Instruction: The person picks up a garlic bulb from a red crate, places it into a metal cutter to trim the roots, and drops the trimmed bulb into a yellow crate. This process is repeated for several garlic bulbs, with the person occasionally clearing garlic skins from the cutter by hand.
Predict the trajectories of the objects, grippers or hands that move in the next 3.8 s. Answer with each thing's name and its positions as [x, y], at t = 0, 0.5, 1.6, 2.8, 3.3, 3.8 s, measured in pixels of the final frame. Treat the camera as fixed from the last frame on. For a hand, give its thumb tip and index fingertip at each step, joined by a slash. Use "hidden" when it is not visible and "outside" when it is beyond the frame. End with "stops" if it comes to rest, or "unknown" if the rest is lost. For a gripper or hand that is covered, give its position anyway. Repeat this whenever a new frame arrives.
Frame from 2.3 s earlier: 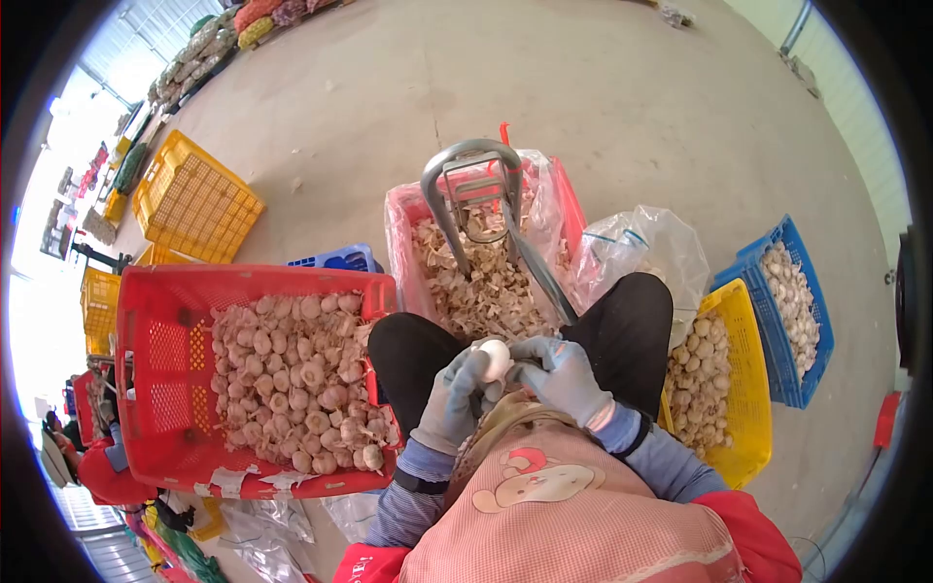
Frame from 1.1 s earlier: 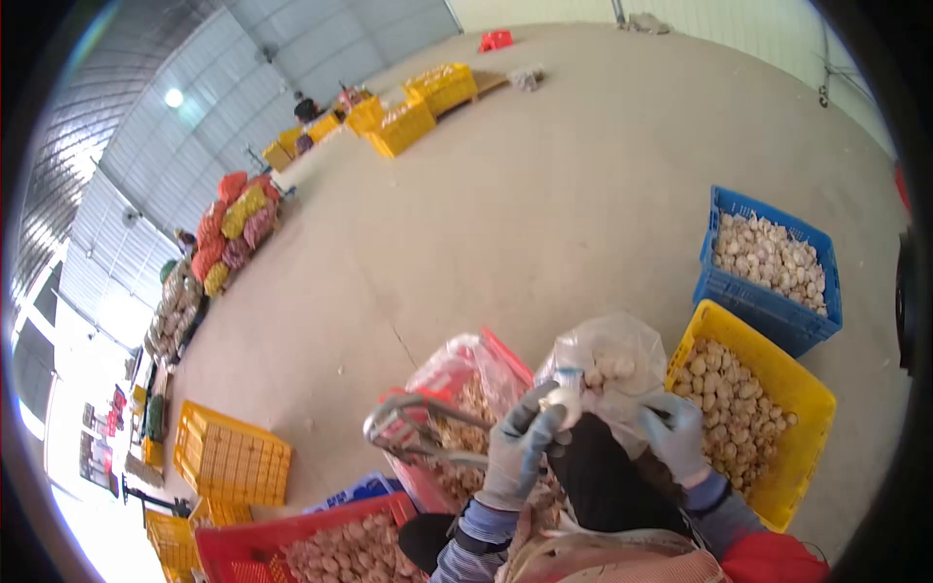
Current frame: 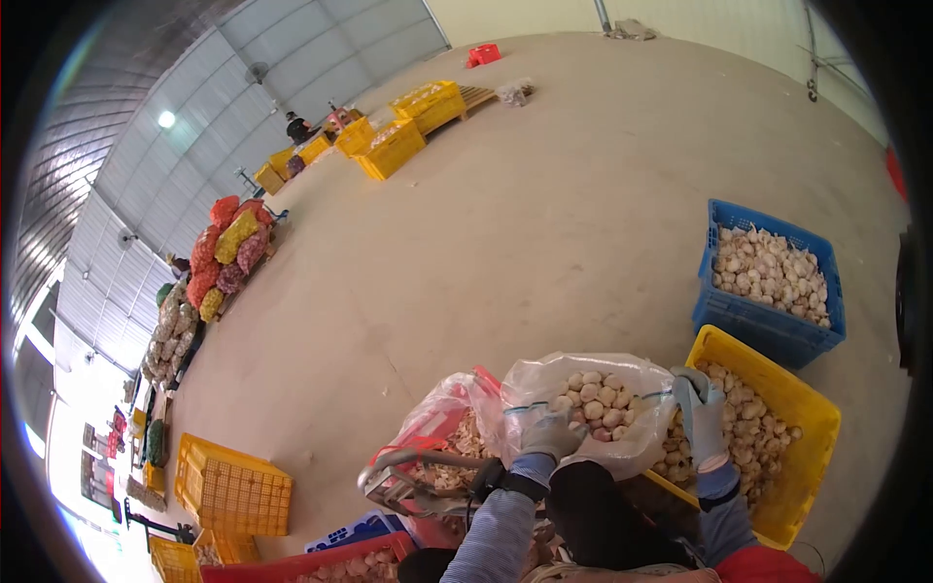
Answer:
clear plastic bag of garlic: [595, 408] [576, 400] stops
left hand: [586, 427]/[569, 409] [570, 518]/[569, 488] outside outside outside [425, 569]/[409, 560]
right hand: [678, 384]/[676, 375] [609, 485]/[601, 470] outside outside outside [556, 494]/[565, 477]

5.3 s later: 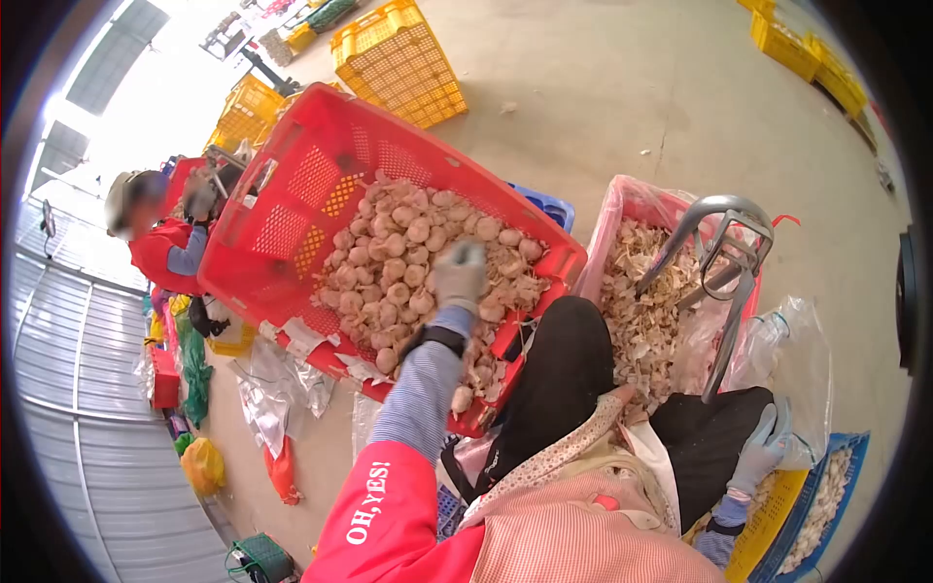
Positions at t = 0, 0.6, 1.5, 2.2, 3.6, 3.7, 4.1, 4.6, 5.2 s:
garlic bulb: hidden [396, 241] [689, 309] [702, 314] [688, 403] [687, 405] [702, 424] hidden hidden
garlic bulb: hidden hidden hidden hidden hidden hidden hidden [458, 286] [651, 372]
left hand: [476, 249]/[477, 244] [410, 251]/[391, 228] [700, 327]/[693, 295] [702, 312]/[704, 316] [689, 416]/[685, 376] [690, 425]/[689, 382] [677, 409]/[678, 379] [469, 300]/[450, 281] [647, 380]/[672, 336]
right hand: [771, 409]/[782, 399] [766, 379]/[776, 372] [728, 372]/[718, 367] [714, 368]/[717, 358] [712, 385]/[686, 388] [717, 388]/[687, 396] [726, 403]/[693, 417] [779, 467]/[779, 451] [671, 365]/[664, 346]

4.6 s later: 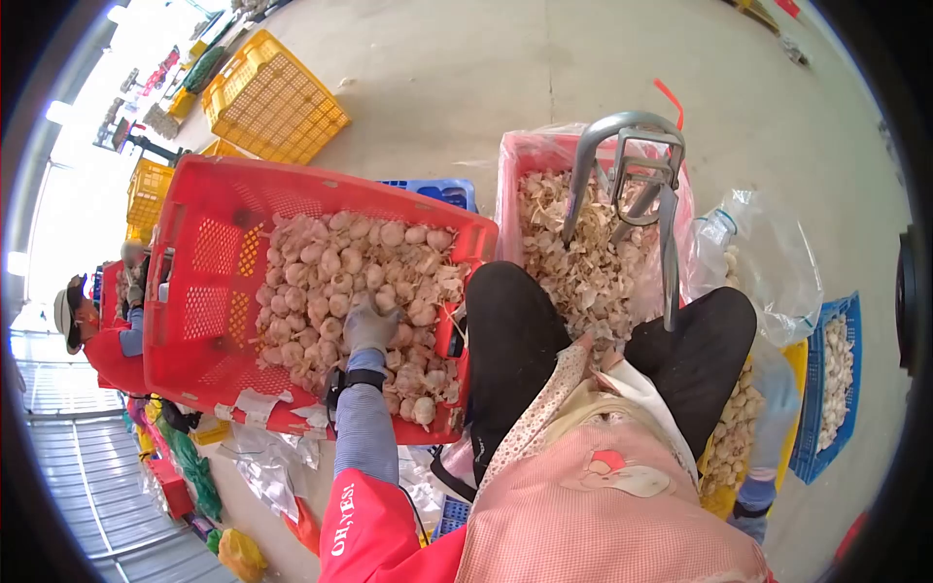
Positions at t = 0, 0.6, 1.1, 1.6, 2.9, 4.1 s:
metal lever cutter: [639, 192] [639, 192] [639, 192] [644, 185] [650, 177] [639, 191]
garlic bulb: [382, 302] [592, 327] [603, 272] [631, 251] [627, 249] [654, 330]
left hand: [397, 311]/[373, 299] [590, 337]/[601, 283] [612, 296]/[597, 256] [640, 264]/[630, 245] [649, 257]/[630, 242] [650, 342]/[647, 309]
right hand: [772, 370]/[767, 354] [611, 313]/[599, 293] [679, 259]/[685, 233] [692, 279]/[669, 283] [711, 304]/[693, 288] [660, 360]/[689, 295]

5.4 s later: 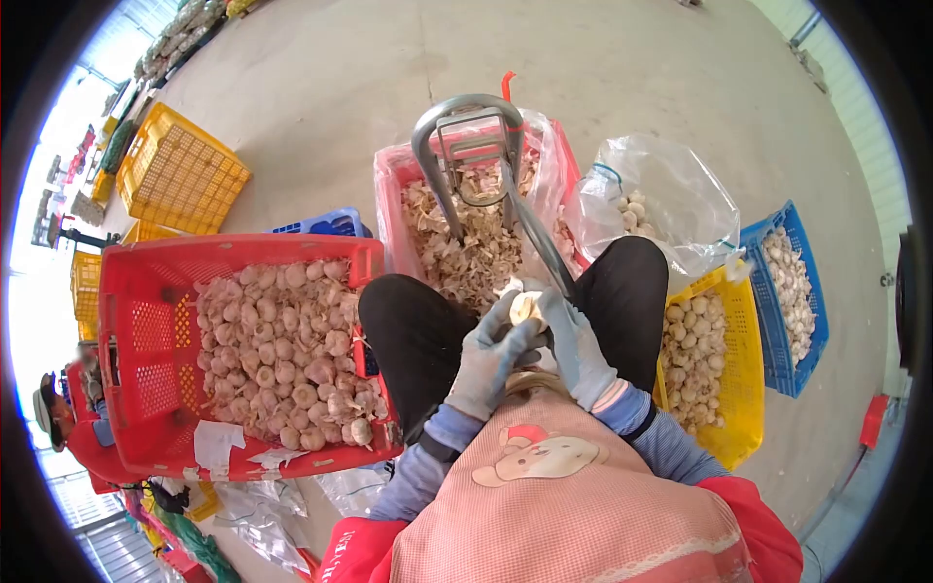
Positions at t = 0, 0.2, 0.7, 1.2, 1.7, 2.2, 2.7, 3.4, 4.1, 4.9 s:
garlic bulb: [528, 309] [540, 316] [670, 228] hidden hidden hidden hidden hidden hidden hidden
garlic bulb: hidden hidden hidden hidden [322, 311] [482, 237] [490, 221] [519, 278] [698, 327] hidden
left hand: [532, 325]/[520, 297] [534, 330]/[532, 315] [355, 277]/[360, 270] [305, 340]/[300, 330] [312, 323]/[318, 294] [486, 249]/[477, 220] [469, 219]/[496, 217] [492, 272]/[516, 273] [301, 350]/[299, 351] [461, 315]/[436, 269]
right hand: [549, 295]/[529, 291] [539, 325]/[540, 305] [699, 218]/[672, 218] [556, 247]/[558, 226] [537, 266]/[535, 262] [550, 271]/[544, 265] [550, 267]/[545, 261] [503, 298]/[513, 237] [717, 306]/[726, 286] [447, 293]/[444, 280]

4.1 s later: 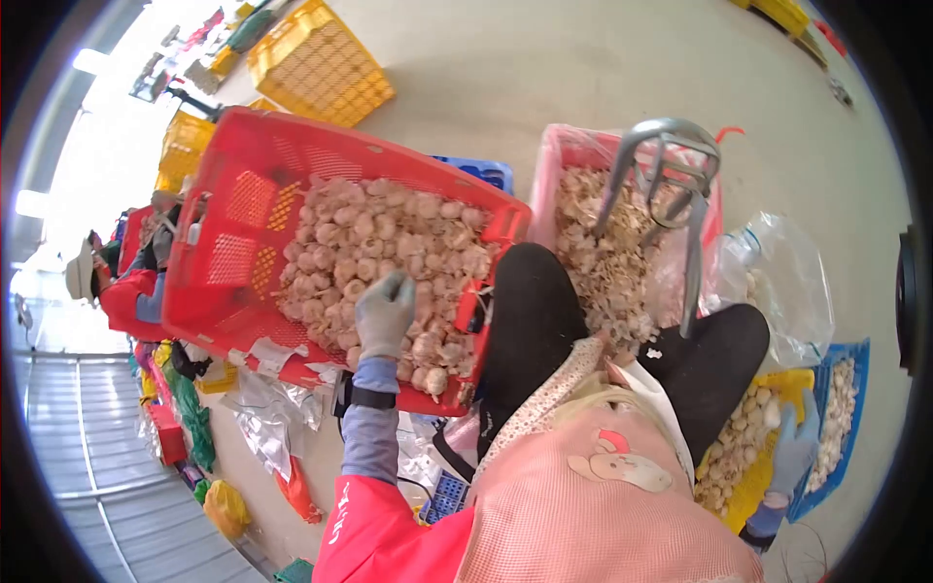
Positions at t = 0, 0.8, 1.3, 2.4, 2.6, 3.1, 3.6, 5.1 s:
garlic bulb: hidden [609, 294] [628, 294] [662, 253] [664, 249] [652, 247] [661, 318] [661, 265]
left hand: [417, 281]/[412, 280] [610, 315]/[598, 262] [634, 300]/[630, 276] [653, 249]/[662, 241] [652, 245]/[667, 238] [638, 236]/[655, 233] [643, 295]/[654, 296] [659, 266]/[657, 247]
right hand: [795, 403]/[806, 390] [619, 292]/[606, 277] [633, 322]/[645, 271] [708, 300]/[692, 296] [710, 302]/[696, 292] [671, 287]/[688, 271] [652, 323]/[665, 284] [744, 282]/[702, 278]

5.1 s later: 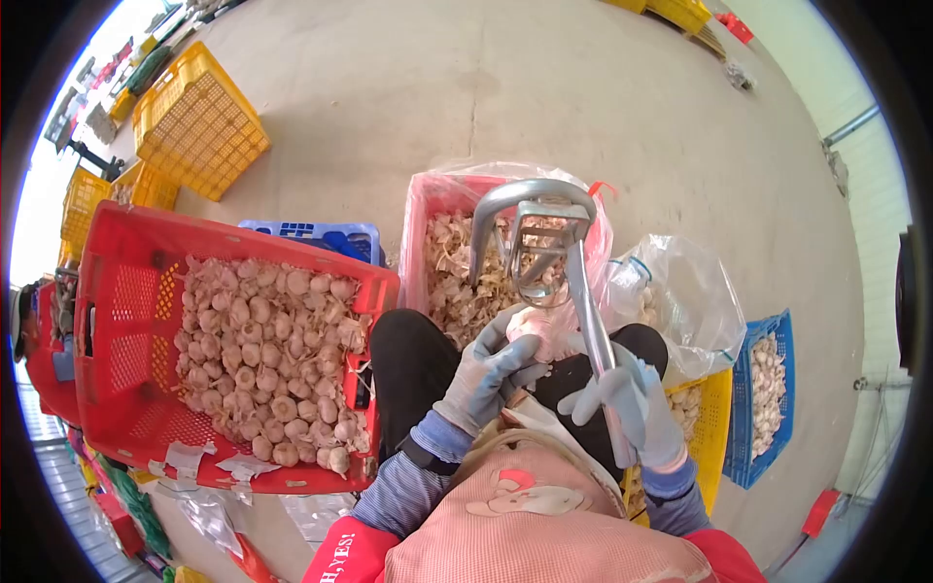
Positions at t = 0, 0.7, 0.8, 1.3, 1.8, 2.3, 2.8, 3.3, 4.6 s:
garlic bulb: [534, 334] [533, 374] [530, 378] [549, 393] [552, 406] [538, 406] [552, 427] [693, 337] hidden
left hand: [529, 340]/[528, 312] [514, 372]/[512, 351] [504, 379]/[509, 363] [553, 412]/[542, 373] [543, 392]/[542, 375] [542, 431]/[535, 370] [529, 399]/[535, 386] [270, 356]/[266, 342] [276, 360]/[261, 339]
right hand: [621, 362]/[578, 348] [522, 408]/[551, 355] [520, 410]/[536, 355] [578, 378]/[539, 396] [577, 379]/[538, 410] [567, 409]/[553, 415] [561, 449]/[544, 437] [705, 362]/[708, 347] [699, 449]/[692, 440]

